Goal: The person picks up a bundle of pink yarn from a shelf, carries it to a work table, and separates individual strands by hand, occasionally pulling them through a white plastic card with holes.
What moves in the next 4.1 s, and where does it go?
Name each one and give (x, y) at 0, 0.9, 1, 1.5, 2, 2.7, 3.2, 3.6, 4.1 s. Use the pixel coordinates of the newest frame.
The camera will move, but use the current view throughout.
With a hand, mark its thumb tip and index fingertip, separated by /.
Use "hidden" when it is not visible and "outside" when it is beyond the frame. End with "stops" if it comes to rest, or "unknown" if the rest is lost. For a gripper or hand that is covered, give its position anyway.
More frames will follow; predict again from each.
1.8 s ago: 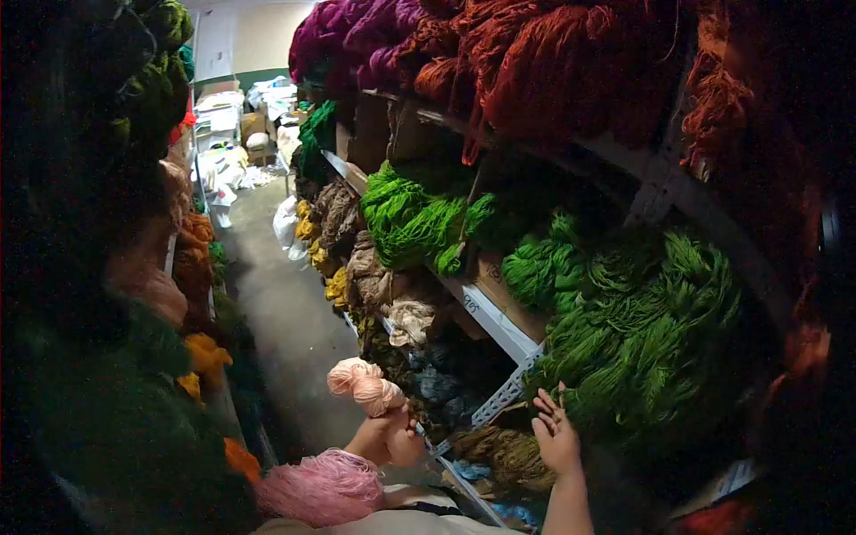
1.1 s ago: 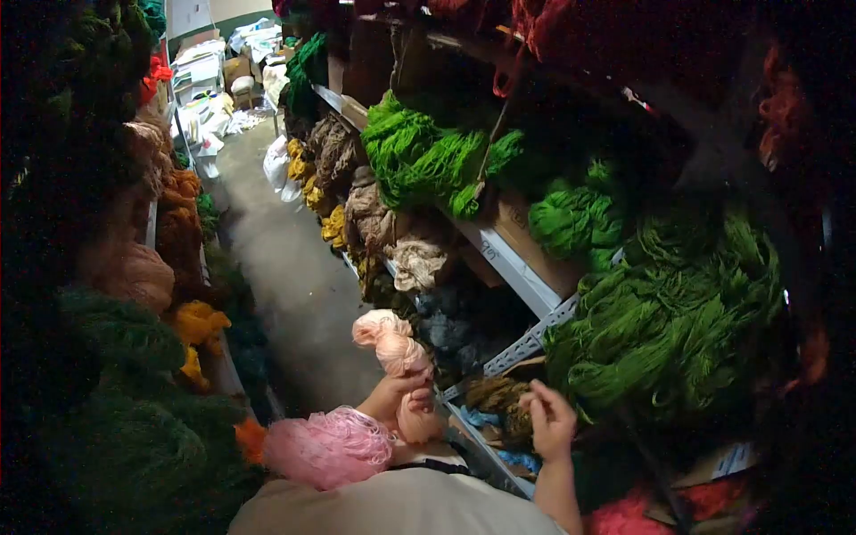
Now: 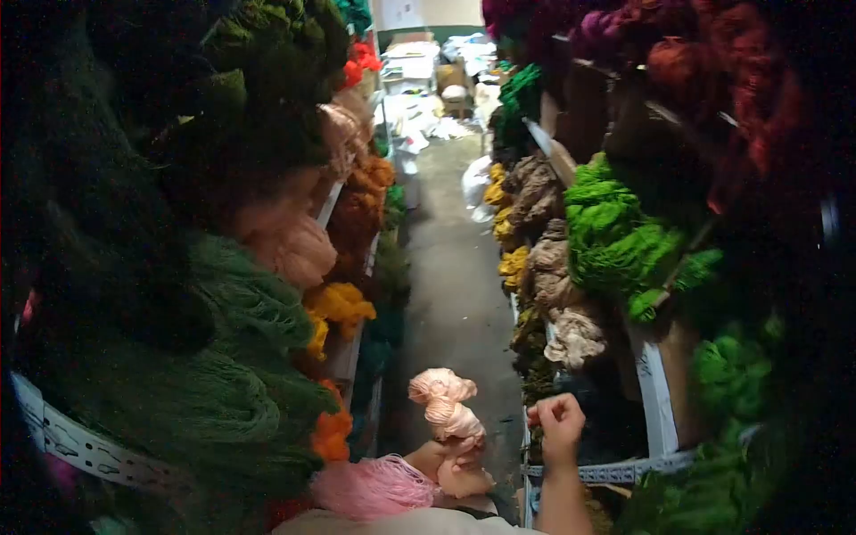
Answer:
small peach yarn bundle: (452, 420) (325, 325) (316, 320) (310, 282) (298, 283) (321, 366) outside hidden hidden
pink yarn skein: (374, 487) (363, 367) (362, 357) (359, 322) (364, 324) (415, 431) outside hidden hidden
large peach yarn skein: (292, 243) (300, 228) (297, 211) (277, 209) (273, 192) (331, 228) hidden hidden hidden
left hand: (451, 416)/(455, 418) (335, 308)/(337, 310) (325, 305)/(328, 306) (320, 269)/(325, 274) (303, 271)/(297, 260) (287, 434)/(259, 411) unknown
right hand: (542, 403)/(545, 408) (314, 225)/(303, 217) (314, 188)/(306, 186) (260, 197)/(253, 178) (299, 231)/(286, 229) (381, 268)/(349, 308) unknown

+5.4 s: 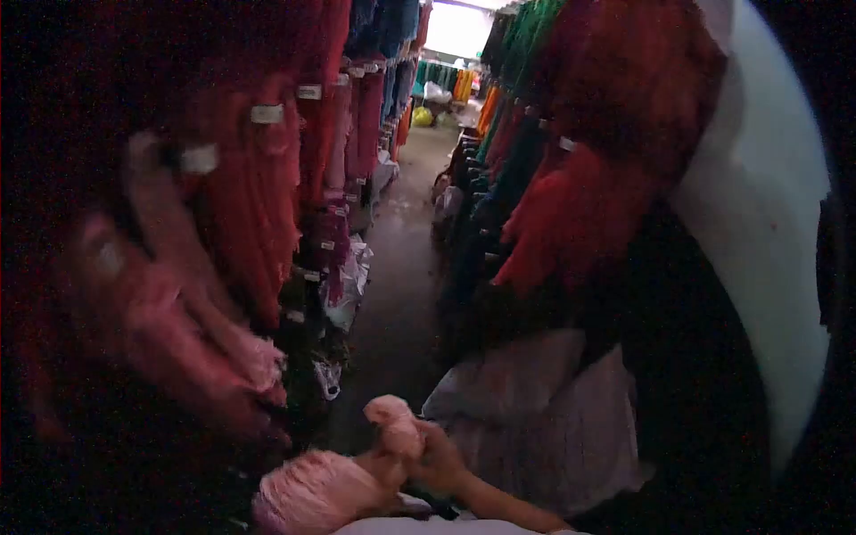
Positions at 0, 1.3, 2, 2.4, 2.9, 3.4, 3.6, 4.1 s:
small peach yarn bundle: (397, 431) (446, 126) (448, 101) (451, 97) (448, 86) (442, 82) (435, 80) (410, 74)
pink yarn skein: (263, 510) (405, 120) (420, 98) (425, 91) (431, 81) (421, 77) (417, 76) (408, 73)
large peach yarn skein: (317, 491) (420, 124) (430, 101) (435, 95) (438, 84) (432, 79) (426, 78) (408, 75)
left hand: (433, 446)/(424, 433) (447, 122)/(447, 126) (447, 101)/(447, 103) (451, 96)/(451, 99) (449, 87)/(447, 87) (442, 82)/(441, 82) (436, 80)/(433, 81) (413, 75)/(411, 76)
right hand: (403, 461)/(411, 426) (446, 129)/(450, 127) (449, 100)/(451, 100) (451, 96)/(454, 96) (450, 86)/(451, 86) (443, 82)/(443, 82) (436, 79)/(436, 79) (413, 73)/(412, 73)

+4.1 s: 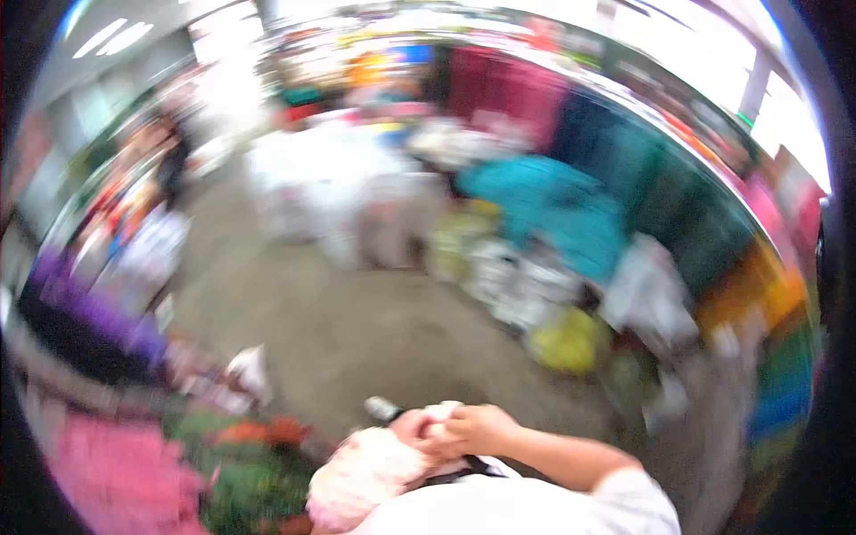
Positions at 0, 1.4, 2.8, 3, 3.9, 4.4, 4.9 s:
small peach yarn bundle: (439, 419) (126, 235) (51, 286) (47, 282) (56, 245) (63, 218) (74, 201)
pink yarn skein: (318, 510) (108, 274) (40, 306) (38, 303) (49, 258) (57, 230) (67, 210)
large peach yarn skein: (368, 471) (115, 257) (44, 297) (42, 294) (51, 253) (59, 225) (69, 206)
left hand: (458, 443)/(450, 426) (128, 237)/(128, 240) (50, 288)/(51, 287) (48, 287)/(49, 286) (56, 243)/(58, 243) (62, 219)/(65, 218) (70, 205)/(71, 207)
right hand: (449, 449)/(451, 438) (129, 231)/(126, 231) (50, 285)/(51, 284) (45, 281)/(46, 279) (56, 242)/(57, 242) (64, 216)/(64, 216) (78, 199)/(77, 199)

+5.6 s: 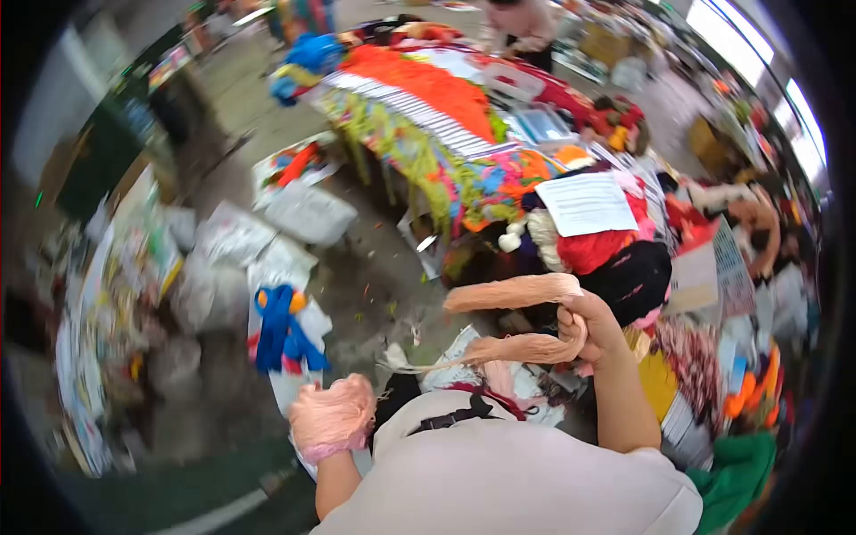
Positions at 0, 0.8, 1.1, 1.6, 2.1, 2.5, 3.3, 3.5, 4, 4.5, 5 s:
small peach yarn bundle: (548, 308) (508, 218) (519, 234) (486, 211) (457, 91) (458, 65) (563, 131) (576, 145) (573, 144) (499, 71) (386, 49)
pink yarn skein: (328, 448) (409, 90) (536, 156) (524, 162) stops
large peach yarn skein: (332, 412) (457, 118) (570, 171) stops
black yarn skein: (629, 278) (629, 278) (629, 278) (629, 278) (629, 278) (629, 278) (638, 289) (632, 309) (634, 309) (651, 246) (634, 249)
left hand: (353, 390)/(326, 390) (455, 122)/(453, 120) (553, 150)/(550, 157) (519, 147)/(521, 155) (463, 71)/(471, 109) (459, 26)/(448, 34) (558, 113)/(549, 119) (575, 126)/(570, 131) (569, 122)/(567, 128) (478, 47)/(492, 59) (382, 28)/(389, 36)
right hand: (568, 301)/(560, 298) (497, 218)/(499, 223) (505, 235)/(506, 240) (478, 204)/(479, 213) (436, 86)/(458, 95) (427, 107)/(439, 111) (641, 269)/(656, 285) (653, 287)/(649, 304) (661, 290)/(646, 306) (639, 220)/(656, 226) (390, 63)/(392, 60)

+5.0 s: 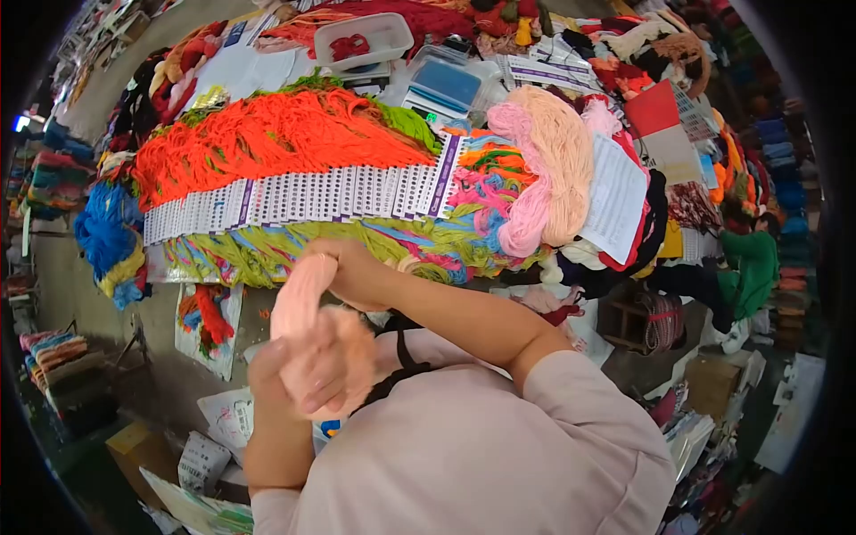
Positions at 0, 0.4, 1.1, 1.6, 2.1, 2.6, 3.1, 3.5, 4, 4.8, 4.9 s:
small peach yarn bundle: (308, 314) (176, 354) (80, 268) (68, 189) (190, 167) (230, 117) (242, 120) (234, 134) (244, 146) (251, 148) (251, 148)
pink yarn skein: (528, 187) (528, 187) (528, 187) (528, 187) (518, 127) (535, 116) (552, 83) stops
large peach yarn skein: (559, 158) (559, 158) (559, 158) (559, 158) (559, 158) (558, 139) (550, 127) stops
printed white paper sheet: (615, 197) (615, 197) (615, 197) (615, 197) (615, 197) (615, 197) (635, 201) (585, 200) stops
left hand: (286, 339)/(328, 338) (111, 430)/(133, 446) unknown
right hand: (309, 288)/(299, 272) (285, 293)/(283, 287) (311, 220)/(313, 218) (288, 217)/(294, 215) (490, 153)/(518, 145) (547, 175)/(575, 184) (619, 219)/(623, 223) (559, 223)/(560, 230) (534, 179)/(555, 177) (546, 175)/(568, 181) (548, 177)/(569, 182)

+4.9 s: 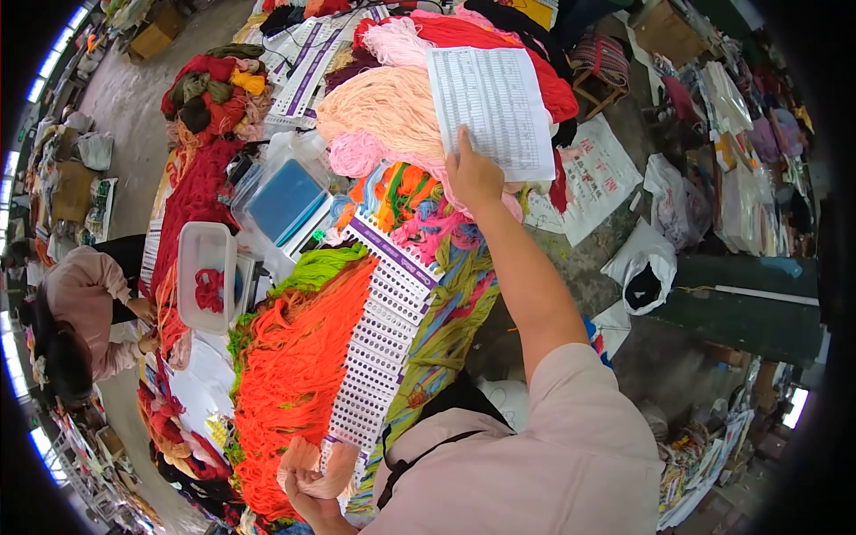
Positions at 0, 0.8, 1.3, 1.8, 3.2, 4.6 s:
small peach yarn bundle: (316, 465) (310, 521) outside outside (384, 477) (311, 461)
thin bunch of peach strands: hidden hidden hidden hidden (406, 441) (154, 208)
left hand: (287, 471)/(291, 467) (315, 528)/(305, 495) outside outside (430, 484)/(406, 459) (272, 483)/(287, 488)
right hand: (452, 156)/(467, 130) (328, 523)/(325, 514) outside outside (411, 417)/(437, 429) unknown

